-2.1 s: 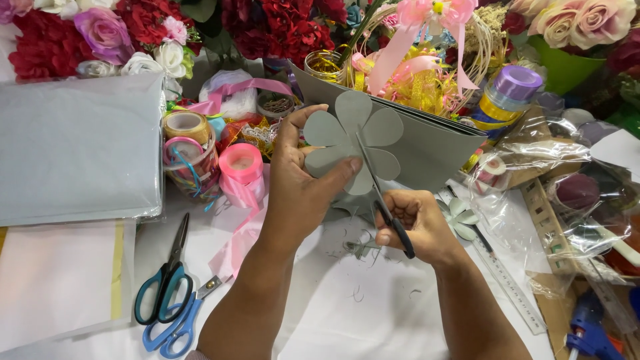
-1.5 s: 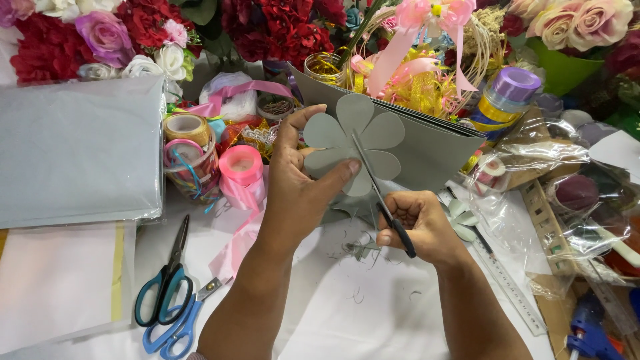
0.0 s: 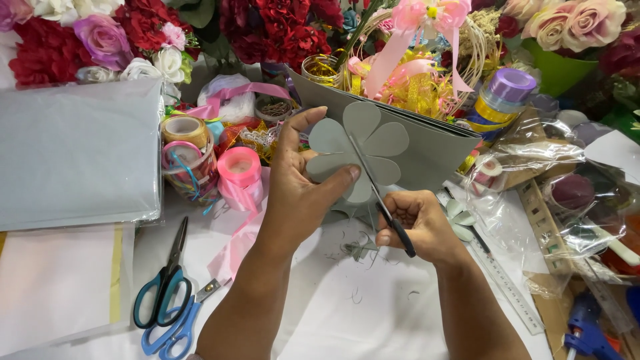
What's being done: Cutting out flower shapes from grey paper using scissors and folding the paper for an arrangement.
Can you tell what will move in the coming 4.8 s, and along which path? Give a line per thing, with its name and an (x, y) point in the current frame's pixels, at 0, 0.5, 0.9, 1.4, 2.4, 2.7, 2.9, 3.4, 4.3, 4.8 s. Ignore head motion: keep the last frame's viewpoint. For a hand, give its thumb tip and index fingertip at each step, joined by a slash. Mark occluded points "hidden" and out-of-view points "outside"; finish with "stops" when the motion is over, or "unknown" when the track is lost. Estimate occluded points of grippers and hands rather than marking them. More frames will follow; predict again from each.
large grey paper flower: (358, 153) (361, 158) (360, 157) (359, 157) (366, 159) (365, 159) (344, 145) (365, 207) (344, 136) (333, 146)
black-handled scissors: (380, 199) (382, 203) (381, 201) (380, 199) (382, 201) (382, 200) (386, 203) (448, 172) (413, 186) (380, 195)
left hand: (353, 170)/(325, 115) (355, 171)/(329, 116) (352, 171)/(327, 116) (350, 168)/(325, 113) (363, 175)/(335, 114) (362, 174)/(335, 115) (352, 159)/(321, 115) (379, 202)/(371, 192) (365, 151)/(358, 145) (358, 157)/(337, 135)
right hand: (372, 236)/(388, 232) (373, 239)/(382, 230) (372, 237)/(385, 231) (373, 237)/(385, 230) (373, 235)/(387, 229) (373, 236)/(386, 230) (392, 245)/(372, 229) (406, 216)/(401, 202) (388, 222)/(387, 202) (359, 230)/(358, 208)

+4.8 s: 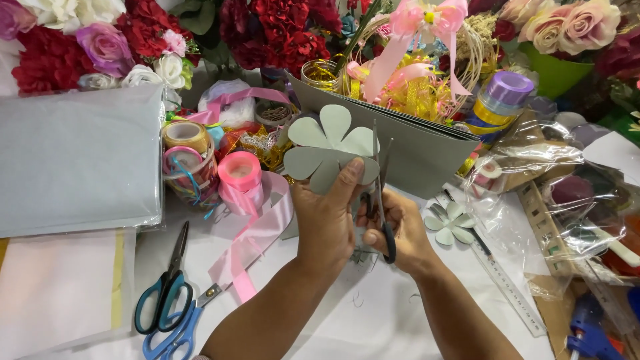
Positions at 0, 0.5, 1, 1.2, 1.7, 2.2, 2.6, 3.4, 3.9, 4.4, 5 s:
large grey paper flower: (332, 150) (331, 149) (332, 151) (331, 148) (328, 141) (336, 143) (339, 145) (330, 146) (325, 150) (319, 135) (335, 138)
left hand: (357, 161)/(336, 139) (357, 160)/(330, 138) (357, 162)/(331, 138) (356, 160)/(332, 136) (354, 157)/(329, 132) (361, 161)/(336, 133) (363, 164)/(337, 138) (354, 163)/(326, 127) (350, 173)/(321, 127) (339, 159)/(323, 136) (349, 154)/(335, 129)
right hand: (359, 234)/(358, 211) (357, 233)/(362, 215) (359, 232)/(367, 220) (361, 232)/(369, 222) (365, 232)/(375, 227) (366, 237)/(371, 223) (365, 239)/(368, 222) (366, 239)/(377, 230) (365, 239)/(379, 233) (374, 244)/(381, 234) (377, 249)/(377, 236)

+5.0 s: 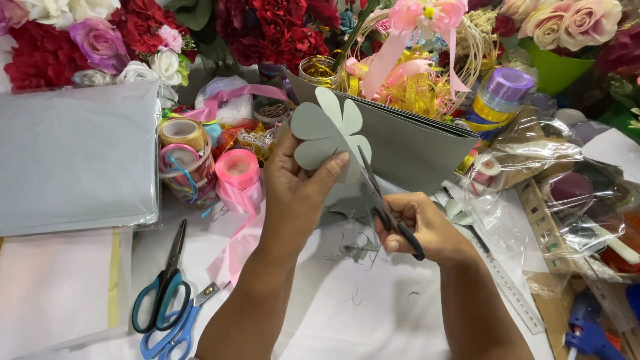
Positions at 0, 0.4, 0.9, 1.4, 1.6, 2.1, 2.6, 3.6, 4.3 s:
large grey paper flower: (333, 135) (356, 146) (354, 145) (358, 145) (356, 146) (355, 148) (351, 148) (359, 157) (359, 156)
left hand: (347, 152)/(333, 127) (365, 164)/(349, 142) (363, 163)/(346, 143) (364, 163)/(348, 142) (365, 163)/(349, 142) (364, 167)/(348, 142) (363, 166)/(346, 140) (366, 169)/(344, 138) (369, 169)/(345, 136)
right hand: (376, 248)/(376, 234) (374, 240)/(378, 227) (371, 236)/(378, 224) (370, 233)/(379, 225) (371, 233)/(382, 226) stops

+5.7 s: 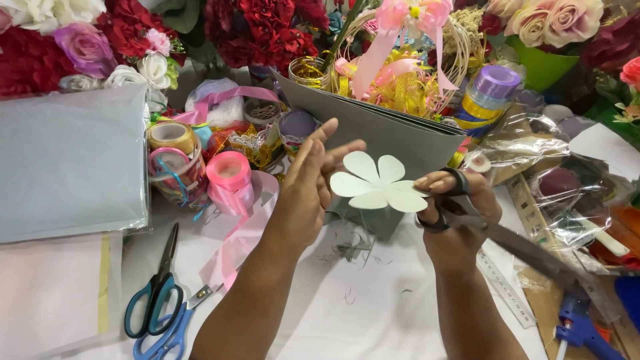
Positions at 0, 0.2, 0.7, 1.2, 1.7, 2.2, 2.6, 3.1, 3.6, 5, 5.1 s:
large grey paper flower: (379, 185) (366, 173) (368, 176) (376, 171) (381, 171) (375, 169) (378, 171) (378, 177) (384, 176) (383, 184) (387, 174)
black-handled scissors: (490, 230) (416, 226) (449, 165) (466, 163) (472, 163) (463, 202) (479, 174) (469, 184) (481, 170) (480, 160) (484, 167)
left hand: (320, 148)/(336, 126) (340, 159)/(328, 129) (353, 172)/(317, 122) (353, 166)/(326, 122) (374, 176)/(329, 122) (374, 181)/(323, 125) (374, 181)/(327, 122) (375, 183)/(336, 123) (378, 179)/(333, 121) (381, 192)/(346, 129) (381, 186)/(340, 130)
right hand: (413, 193)/(434, 190) (389, 191)/(413, 191) (396, 180)/(412, 177) (404, 179)/(417, 176) (409, 173)/(421, 172) (393, 192)/(414, 193) (412, 176)/(432, 176) (403, 185)/(421, 188) (413, 175)/(429, 176) (416, 176)/(433, 175) (421, 173)/(437, 176)

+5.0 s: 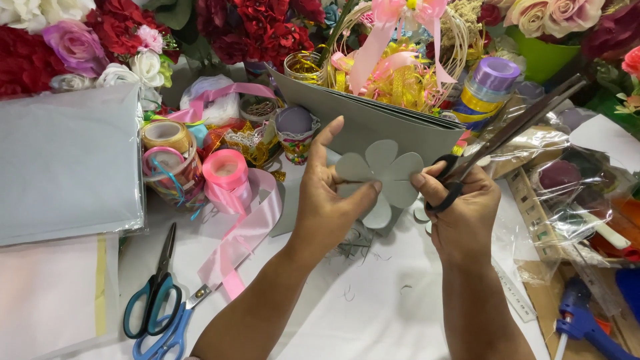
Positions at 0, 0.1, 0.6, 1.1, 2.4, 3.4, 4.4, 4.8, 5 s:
large grey paper flower: (380, 181) (383, 172) (347, 144) (325, 134) (349, 155) (348, 155) (319, 170) (369, 172) (381, 155)
black-handled scissors: (478, 155) (482, 163) (419, 176) (375, 201) (374, 197) (376, 201) (414, 180) (450, 168) (464, 167)
left hand: (377, 190)/(341, 126) (377, 184)/(334, 128) (347, 157)/(326, 129) (323, 149)/(295, 116) (344, 166)/(309, 117) (340, 168)/(306, 120) (321, 157)/(313, 156) (363, 176)/(343, 123) (337, 152)/(367, 146)
right hand: (413, 172)/(430, 172) (418, 170)/(434, 172) (388, 207)/(391, 191) (367, 240)/(366, 224) (361, 233)/(370, 224) (364, 239)/(370, 226) (433, 213)/(387, 213) (392, 189)/(402, 183) (397, 177)/(411, 176)

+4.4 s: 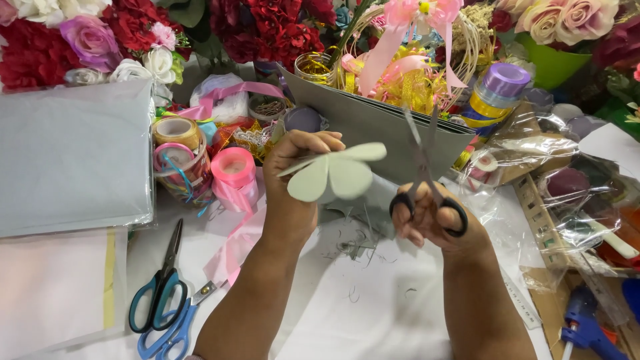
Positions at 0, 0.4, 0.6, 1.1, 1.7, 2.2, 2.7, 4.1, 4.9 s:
large grey paper flower: (333, 170) (381, 173) (392, 157) (331, 130) (361, 150) (375, 163) (375, 161) (366, 155) (371, 164)
black-handled scissors: (426, 183) (461, 172) (476, 171) (400, 201) (400, 201) (400, 202) (401, 201) (400, 208) (396, 202)
left hand: (335, 157)/(327, 155) (375, 177)/(356, 124) (351, 152)/(380, 147) (341, 146)/(332, 132) (363, 167)/(355, 150) (378, 177)/(359, 156) (374, 176)/(357, 154) (360, 166)/(337, 132) (370, 175)/(349, 134)
right hand: (445, 216)/(397, 215) (402, 191)/(413, 185) (409, 180)/(422, 179) (394, 244)/(394, 228) (394, 243)/(391, 231) (394, 242)/(394, 228) (392, 240)/(394, 225) (397, 249)/(387, 233) (390, 244)/(394, 231)

